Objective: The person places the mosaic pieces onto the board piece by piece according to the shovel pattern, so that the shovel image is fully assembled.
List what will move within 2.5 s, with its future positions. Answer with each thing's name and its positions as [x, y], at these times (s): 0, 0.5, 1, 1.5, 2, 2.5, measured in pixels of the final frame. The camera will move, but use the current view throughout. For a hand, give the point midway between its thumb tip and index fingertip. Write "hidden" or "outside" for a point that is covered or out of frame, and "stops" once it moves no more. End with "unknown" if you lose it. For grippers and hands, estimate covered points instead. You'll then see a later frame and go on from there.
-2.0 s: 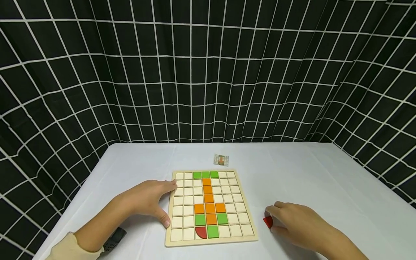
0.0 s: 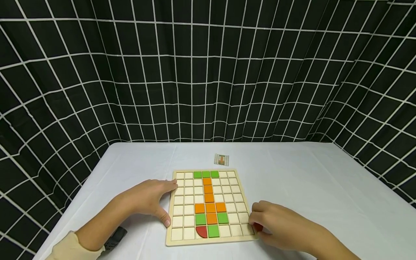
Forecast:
red quarter-circle mosaic piece: [258, 227] [238, 230] [226, 232] [224, 233] stops
right hand: [261, 233] [242, 235] [231, 237] [229, 238] [230, 235] [225, 238]

